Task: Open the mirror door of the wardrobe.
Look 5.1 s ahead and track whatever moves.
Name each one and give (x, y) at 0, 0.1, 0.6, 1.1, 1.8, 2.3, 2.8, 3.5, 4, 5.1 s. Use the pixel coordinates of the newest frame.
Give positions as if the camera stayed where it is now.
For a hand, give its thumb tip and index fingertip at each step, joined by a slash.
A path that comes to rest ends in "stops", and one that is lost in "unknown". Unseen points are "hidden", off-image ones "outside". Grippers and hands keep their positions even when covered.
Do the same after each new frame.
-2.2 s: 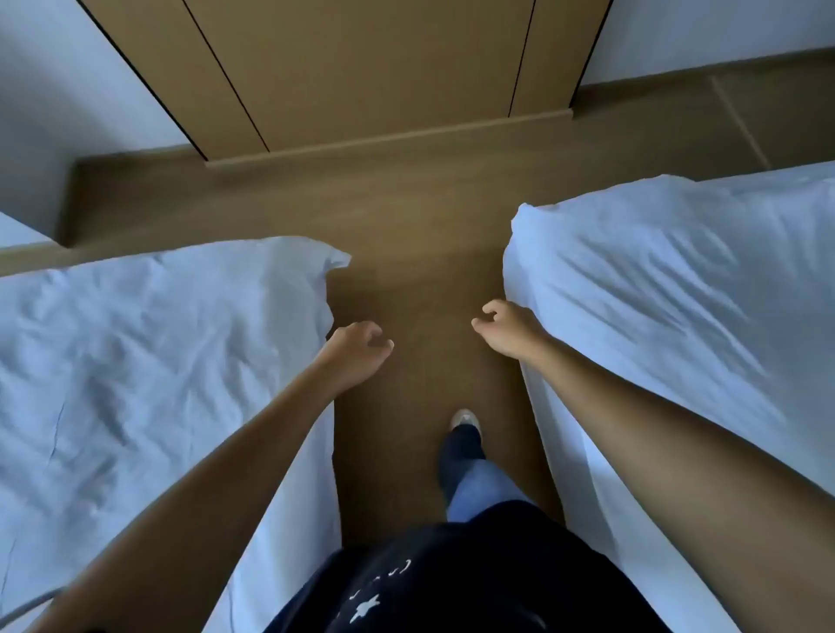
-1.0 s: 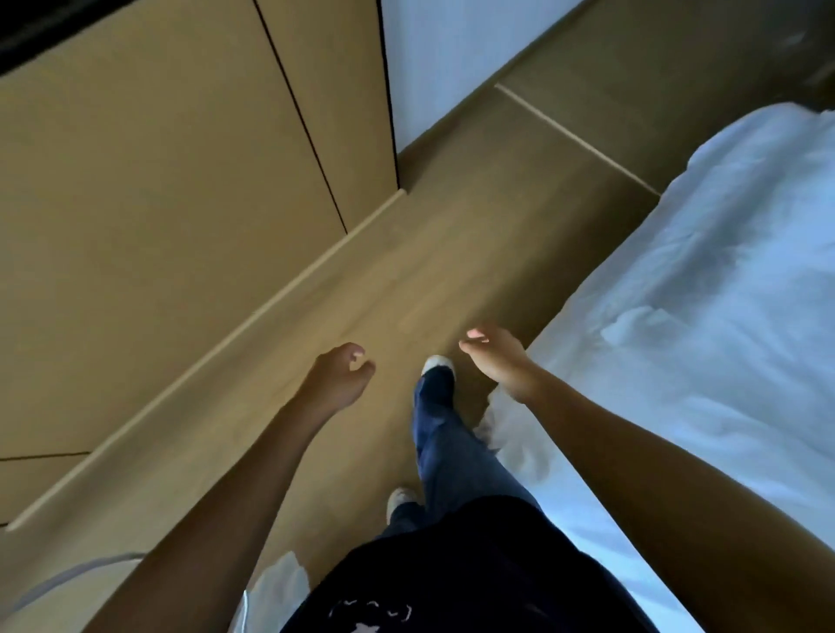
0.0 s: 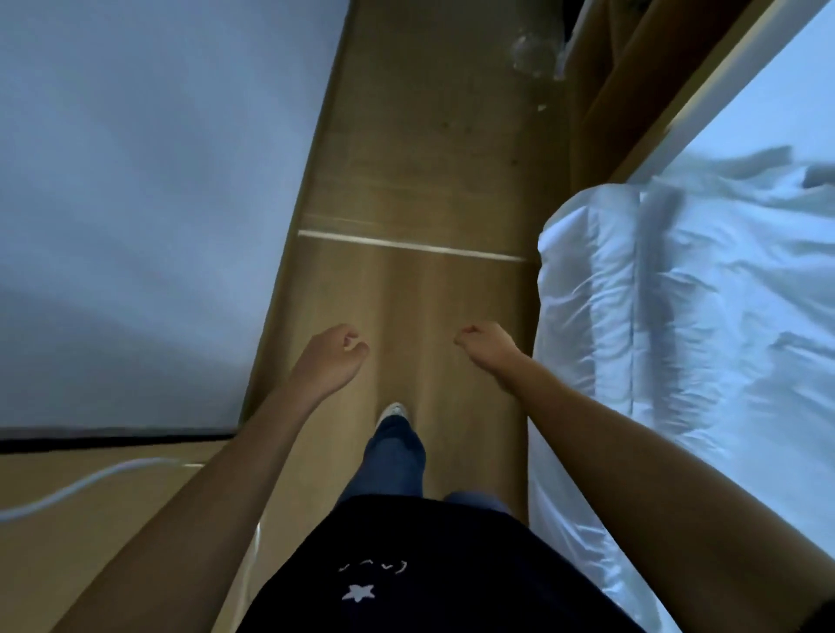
left hand: (365, 340)/(359, 329) (358, 287)/(353, 282) (384, 96)/(378, 103) outside outside outside outside outside outside outside
right hand: (461, 339)/(458, 351) (445, 282)/(440, 294) (460, 114)/(461, 112) outside outside outside outside outside outside outside

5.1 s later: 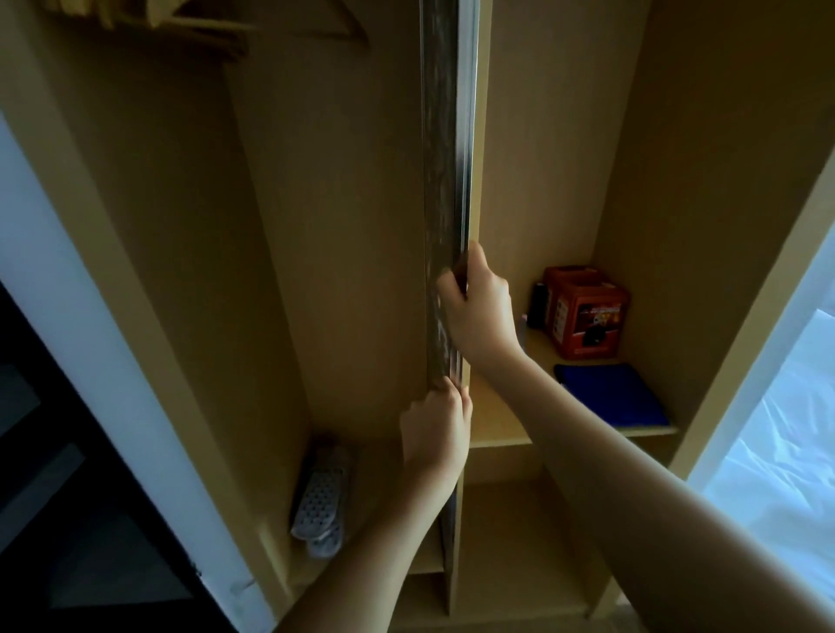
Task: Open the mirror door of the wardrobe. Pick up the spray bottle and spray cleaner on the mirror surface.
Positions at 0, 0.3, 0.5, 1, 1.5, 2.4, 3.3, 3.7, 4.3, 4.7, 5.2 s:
full-length mirror door: (447, 274) (464, 290) (477, 303) (487, 286) (498, 271) (466, 223) stops
left hand: (466, 410)/(448, 414) (478, 432)/(461, 441) (490, 429)/(467, 434) (520, 422)/(498, 433) (583, 403)/(551, 411) (451, 372)/(435, 357) (415, 327)/(398, 246) (418, 324)/(404, 246) (413, 310)/(404, 235) (411, 309)/(400, 234) (417, 298)/(408, 233)
right hand: (446, 270)/(449, 259) (455, 290)/(461, 264) (468, 304)/(472, 271) (499, 307)/(502, 293) (573, 284)/(578, 285) (594, 248)/(588, 239) (500, 300)/(527, 220) (491, 303)/(521, 227) (485, 287)/(510, 216) (485, 283)/(507, 218) (494, 276)/(508, 220)

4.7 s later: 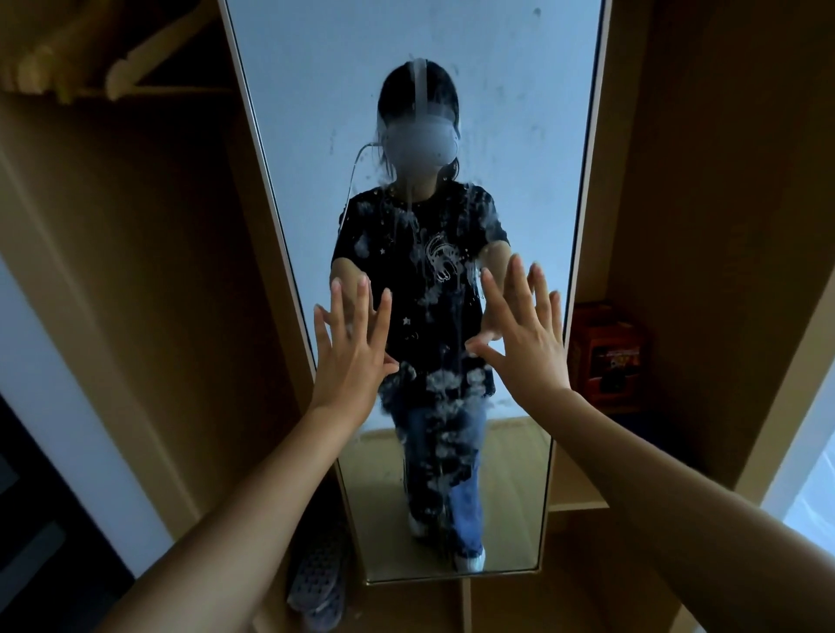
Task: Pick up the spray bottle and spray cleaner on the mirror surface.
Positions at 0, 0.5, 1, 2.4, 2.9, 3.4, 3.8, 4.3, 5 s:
pink spray bottle: (540, 412) (540, 412) (540, 412) (540, 412) (533, 406) (527, 402) (537, 402) (581, 405) (655, 484)
left hand: (394, 370)/(377, 291) (397, 360)/(383, 292) (471, 424)/(453, 361) (597, 450)/(565, 431) unknown
right hand: (473, 342)/(493, 271) (482, 334)/(493, 273) (559, 407)/(566, 352) (595, 415)/(596, 399) (545, 404)/(546, 376) (517, 410)/(516, 380) (521, 409)/(520, 384) (560, 406)/(557, 376) (612, 460)/(624, 428)

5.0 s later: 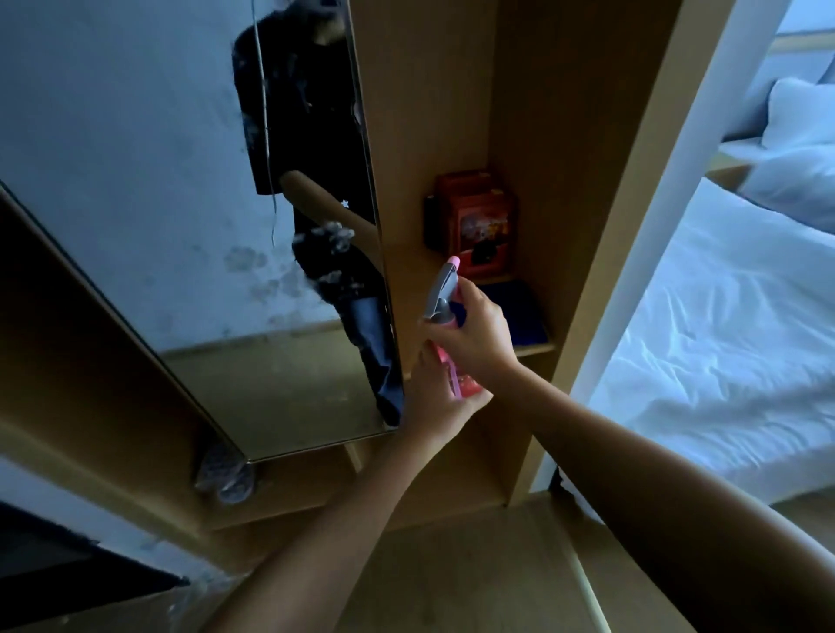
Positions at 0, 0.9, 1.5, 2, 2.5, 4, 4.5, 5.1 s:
pink spray bottle: (450, 339) (68, 328) outside outside outside outside outside (239, 123)
left hand: (497, 386)/(460, 337) (180, 414)/(110, 326) outside outside outside (222, 101)/outside (309, 129)/(243, 3) (316, 228)/(278, 160)
right hand: (419, 322)/(438, 291) outside/(26, 258) outside outside outside outside outside (152, 34)/(181, 21)

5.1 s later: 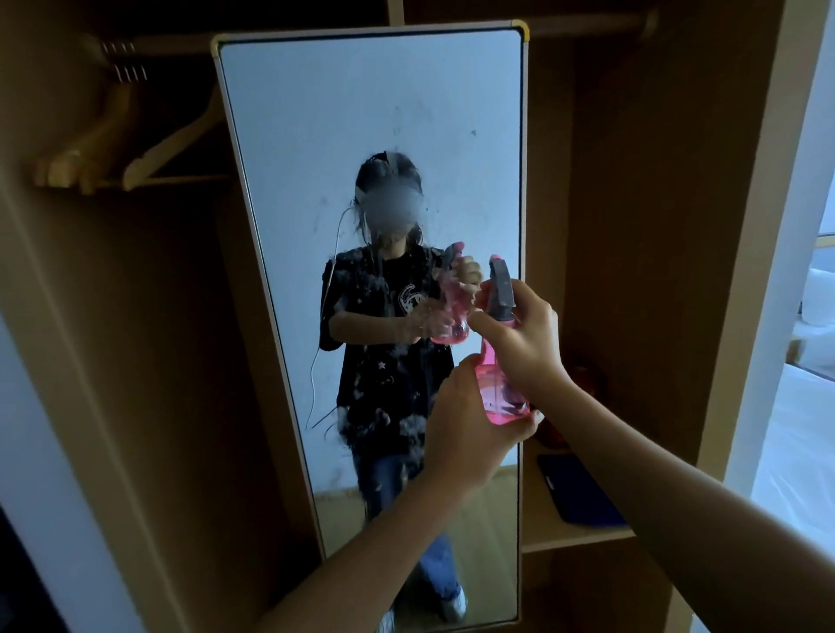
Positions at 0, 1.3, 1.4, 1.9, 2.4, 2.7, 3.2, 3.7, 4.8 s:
pink spray bottle: (502, 352) (397, 394) (384, 398) (335, 406) (313, 428) (321, 455) (334, 493) (370, 502) (454, 485)
left hand: (543, 415)/(505, 368) (441, 454)/(414, 410) (428, 456)/(405, 413) (384, 465)/(355, 423) (360, 491)/(333, 443) (369, 518)/(343, 472) (385, 558)/(356, 514) (415, 572)/(387, 516) (494, 560)/(468, 497)
right hand: (467, 311)/(476, 303) (361, 371)/(372, 350) (346, 374)/(357, 351) (297, 384)/(310, 363) (279, 405)/(289, 390) (287, 433)/(302, 418) (302, 475)/(314, 464) (340, 477)/(354, 464) (423, 462)/(432, 450)

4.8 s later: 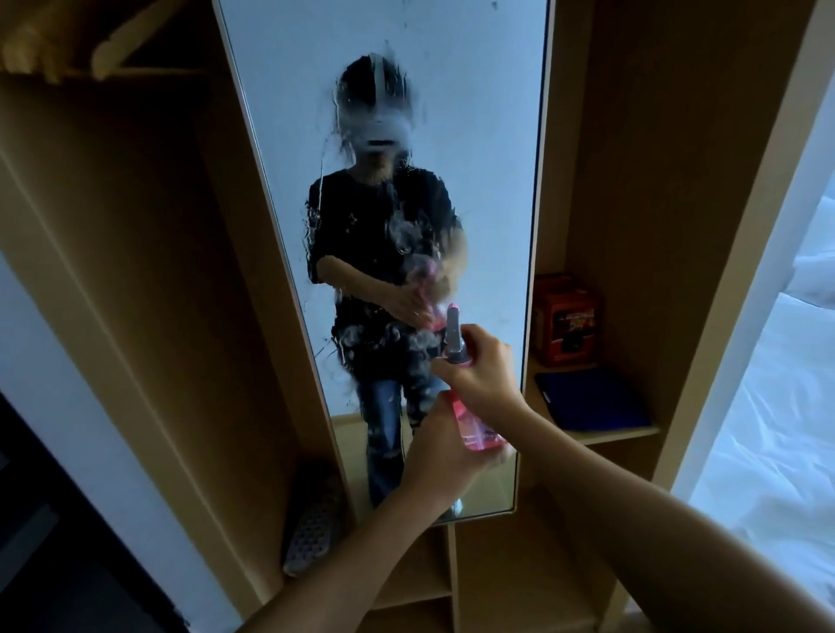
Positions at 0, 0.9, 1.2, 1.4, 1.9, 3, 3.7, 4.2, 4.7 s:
pink spray bottle: (468, 386) (519, 385) (521, 412) (519, 433) (488, 450) (378, 471) (353, 519) (377, 533) (424, 535)
left hand: (506, 449)/(482, 397) (559, 446)/(528, 404) (558, 473)/(529, 430) (560, 493)/(531, 451) (531, 512)/(503, 468) (425, 530)/(401, 501) (397, 570)/(380, 558) (422, 588)/(397, 551) (463, 598)/(446, 573)
right hand: (438, 367)/(447, 355) (489, 361)/(499, 349) (491, 386)/(503, 378) (492, 407)/(505, 404) (459, 426)/(467, 412) (353, 453)/(363, 443) (325, 493)/(339, 485) (351, 504)/(362, 498) (395, 505)/(408, 503)

